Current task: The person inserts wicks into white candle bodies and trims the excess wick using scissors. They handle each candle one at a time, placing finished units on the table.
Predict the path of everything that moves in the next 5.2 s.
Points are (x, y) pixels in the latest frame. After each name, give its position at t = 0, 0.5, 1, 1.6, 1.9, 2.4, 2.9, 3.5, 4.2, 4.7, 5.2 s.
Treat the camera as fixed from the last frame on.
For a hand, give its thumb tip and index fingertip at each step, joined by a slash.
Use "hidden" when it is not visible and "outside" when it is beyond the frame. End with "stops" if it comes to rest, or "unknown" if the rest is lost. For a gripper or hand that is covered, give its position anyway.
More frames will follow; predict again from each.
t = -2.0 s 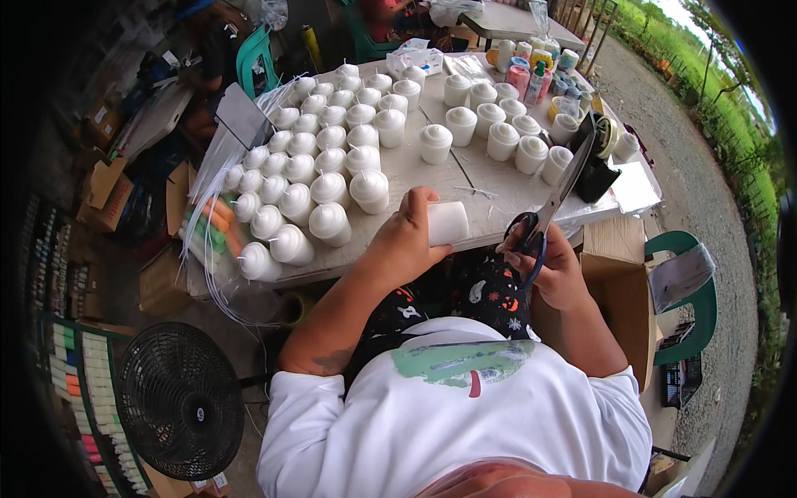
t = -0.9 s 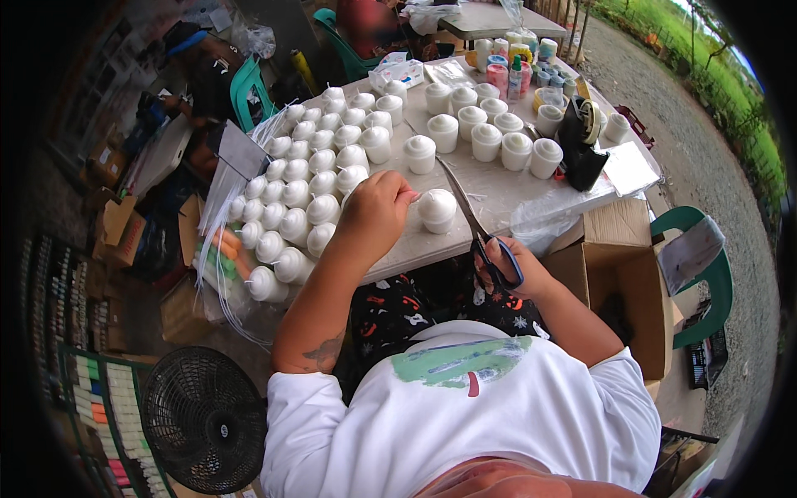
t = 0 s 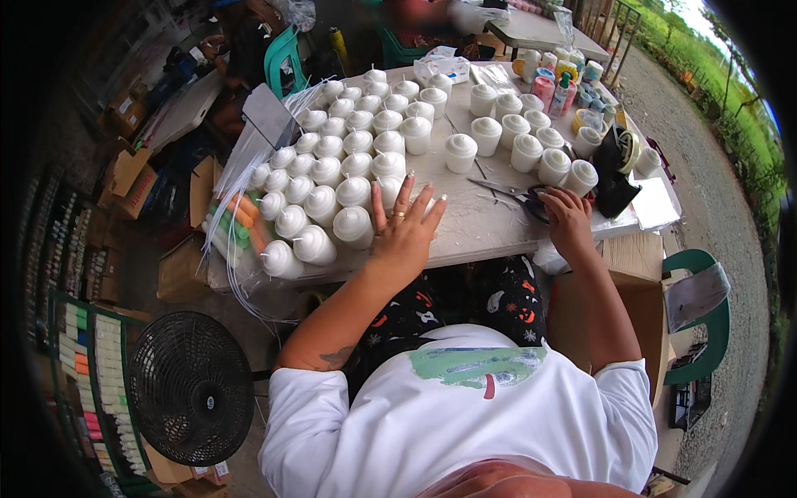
white candle: (438, 200) (422, 195) stops
blue-handled scissors: (521, 198) (513, 194) (513, 194) (513, 194) (513, 194) (508, 189) (461, 110) (478, 185) (510, 201) (504, 198) (504, 198)
dark gray cloth: (616, 342) (616, 342) (616, 342) (616, 342) (602, 344) (662, 261) (515, 198) (537, 216) (593, 179) (599, 241) (641, 280)
left hand: (434, 235)/(446, 204) (448, 237)/(448, 202) (519, 243)/(482, 187) (511, 251)/(517, 214) (502, 229)/(513, 202) (537, 210)/(565, 197) (484, 158)/(467, 79) (469, 217)/(480, 150) (525, 206)/(522, 170) (582, 218)/(603, 233) (471, 340)/(489, 302)
right hand: (546, 210)/(543, 195) (565, 256)/(572, 245) (541, 269)/(548, 260) (657, 309)/(662, 309) (591, 357)/(606, 350) (672, 256)/(663, 255) (515, 226)/(510, 201) (499, 217)/(490, 208) (595, 175)/(594, 156) (585, 261)/(587, 241) (667, 259)/(657, 257)

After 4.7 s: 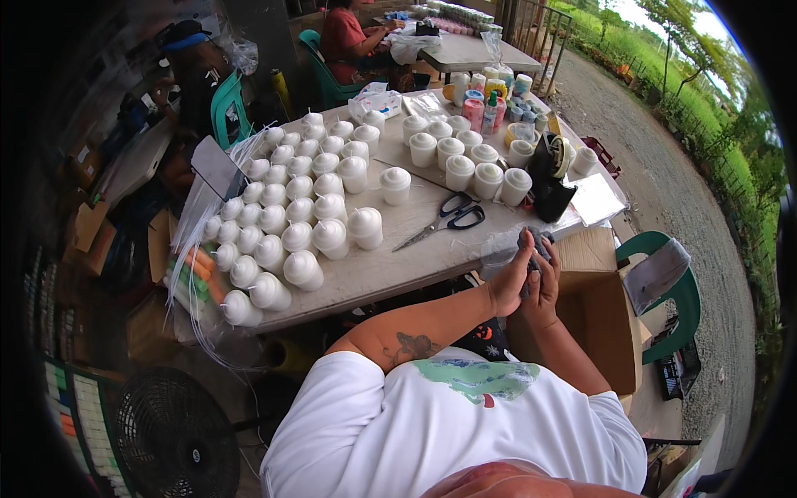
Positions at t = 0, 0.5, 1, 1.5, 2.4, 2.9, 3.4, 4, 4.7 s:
dark gray cloth: (536, 248) (596, 274) hidden hidden hidden (577, 357) stops
long white wick string: hidden hidden hidden (188, 253) (149, 176) (245, 125) (329, 82) (427, 331) (459, 307)
left hand: (520, 228)/(547, 239) (429, 361)/(443, 323) (292, 402)/(274, 394) (183, 266)/(179, 264) (84, 169)/(81, 170) unknown
right hand: (532, 268)/(531, 249) (618, 250)/(608, 250) (552, 287)/(555, 272) (445, 318)/(438, 302) (459, 322)/(454, 307) (636, 57)/outside (603, 249)/(589, 242) (662, 279)/(658, 276) (717, 279)/(716, 262)

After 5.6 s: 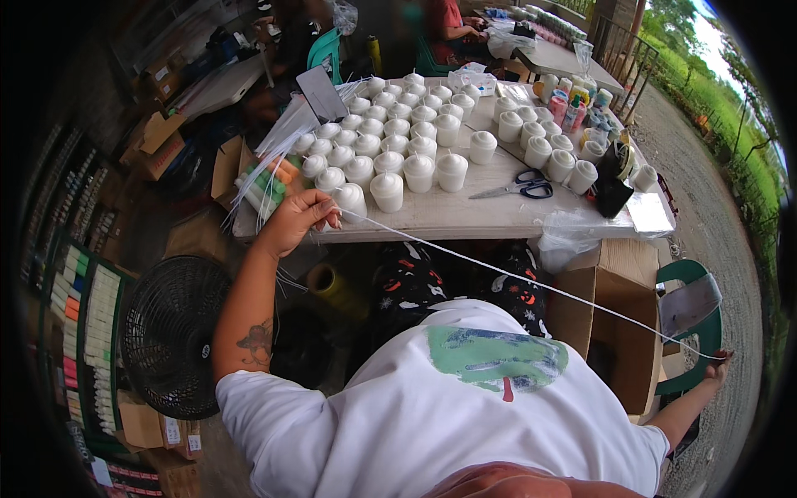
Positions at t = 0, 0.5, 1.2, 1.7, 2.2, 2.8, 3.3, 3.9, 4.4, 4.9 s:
white candle: (482, 147) (482, 147) (482, 147) (482, 147) (492, 138) (521, 230) (519, 216) (516, 187) stops
long white wick string: (517, 276) (665, 304) (658, 232) (631, 286) (579, 233) (552, 248) (549, 239) (548, 232) (539, 262) (541, 259)
left hand: (332, 201)/(337, 212) (541, 254)/(548, 249) (486, 111)/(496, 93) (480, 124)/(480, 101) (500, 141)/(488, 130) (503, 201)/(525, 217) (512, 204)/(512, 199) (525, 215)/(533, 188) (534, 262)/(530, 256) (520, 253)/(519, 247)

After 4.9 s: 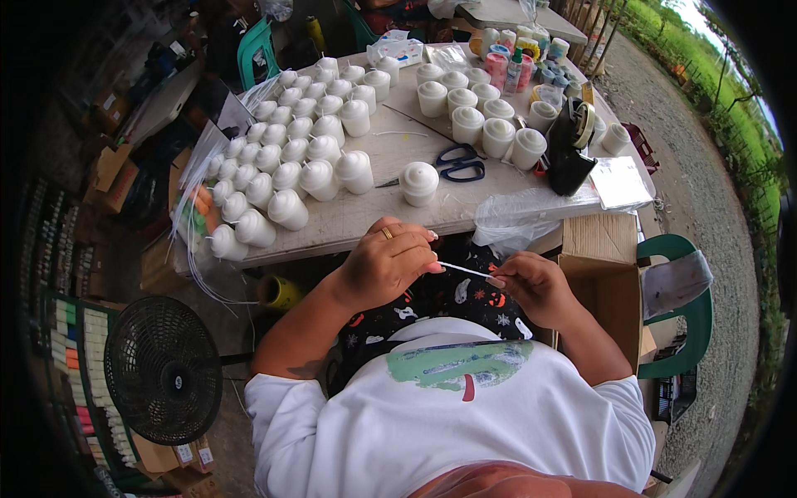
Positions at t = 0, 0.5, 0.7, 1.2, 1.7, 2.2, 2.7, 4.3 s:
white candle: (418, 183) (419, 180) (425, 192) (423, 211) (436, 218) (463, 231) (523, 257) (438, 267)
long white wick string: (466, 270) (490, 230) (492, 232) (470, 246) (470, 245) (426, 202) (372, 146) (481, 261)
left hand: (436, 267)/(431, 261) (440, 189)/(413, 157) (399, 171)/(427, 176) (384, 186)/(420, 190) (417, 203)/(430, 198) (440, 220)/(451, 191) (209, 51)/(240, 36) (445, 293)/(443, 242)
right hand: (495, 282)/(495, 280) (520, 258)/(521, 253) (522, 262)/(523, 256) (501, 272)/(501, 267) (487, 262)/(487, 255) (472, 266)/(491, 210) (520, 284)/(531, 240) (515, 252)/(500, 249)

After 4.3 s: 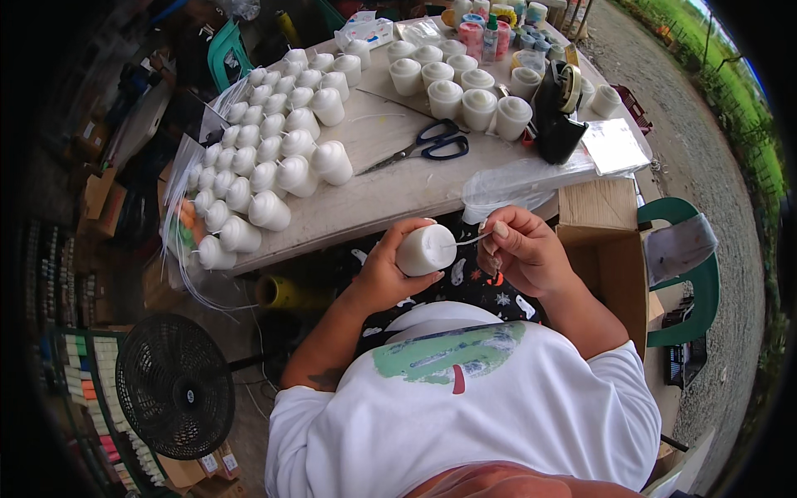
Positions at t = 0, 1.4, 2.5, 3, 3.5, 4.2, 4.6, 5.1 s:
long white wick string: (468, 242) (468, 248) (460, 249) (451, 248) (460, 250) (460, 237) (459, 236) (461, 220)
left hand: (438, 275)/(429, 223) (449, 289)/(444, 228) (443, 286)/(441, 229) (444, 281)/(435, 222) (447, 283)/(440, 225) (437, 270)/(426, 219) (443, 269)/(431, 221) (449, 264)/(430, 222)
right hand: (504, 229)/(488, 227) (480, 257)/(471, 244) (464, 255)/(466, 247) (458, 257)/(460, 243) (469, 255)/(469, 247) (473, 252)/(469, 237) (473, 254)/(463, 235) (472, 220)/(454, 211)

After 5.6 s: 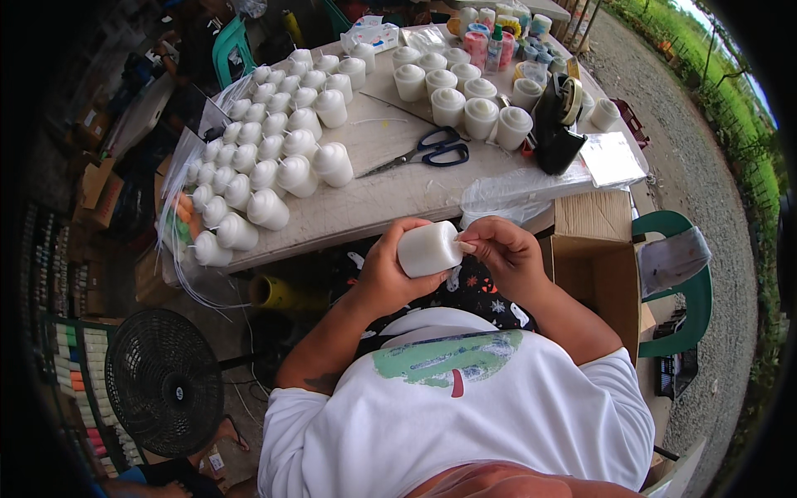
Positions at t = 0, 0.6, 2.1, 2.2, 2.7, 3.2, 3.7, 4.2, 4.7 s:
white candle: (430, 249) (427, 256) (428, 253) (428, 253) (413, 254) (389, 241) (420, 230) stops
blue-handled scissors: (417, 153) (417, 153) (417, 153) (417, 153) (417, 153) (432, 155) (518, 216) (508, 218) (601, 230)
long white wick string: (458, 242) (459, 250) (453, 243) (453, 243) (430, 238) (391, 238) (424, 227) stops
left hand: (445, 274)/(427, 225) (439, 283)/(426, 228) (441, 288)/(437, 239) (442, 287)/(438, 239) (426, 288)/(417, 235) (410, 262)/(389, 220) (432, 242)/(415, 207) (434, 240)/(419, 202) (431, 246)/(418, 208)
right hand: (466, 244)/(461, 239) (469, 261)/(465, 253) (459, 249)/(457, 245) (457, 247)/(456, 243) (440, 220)/(436, 217) (460, 155)/(455, 150) (480, 248)/(479, 215) (484, 259)/(485, 227) (483, 265)/(492, 231)

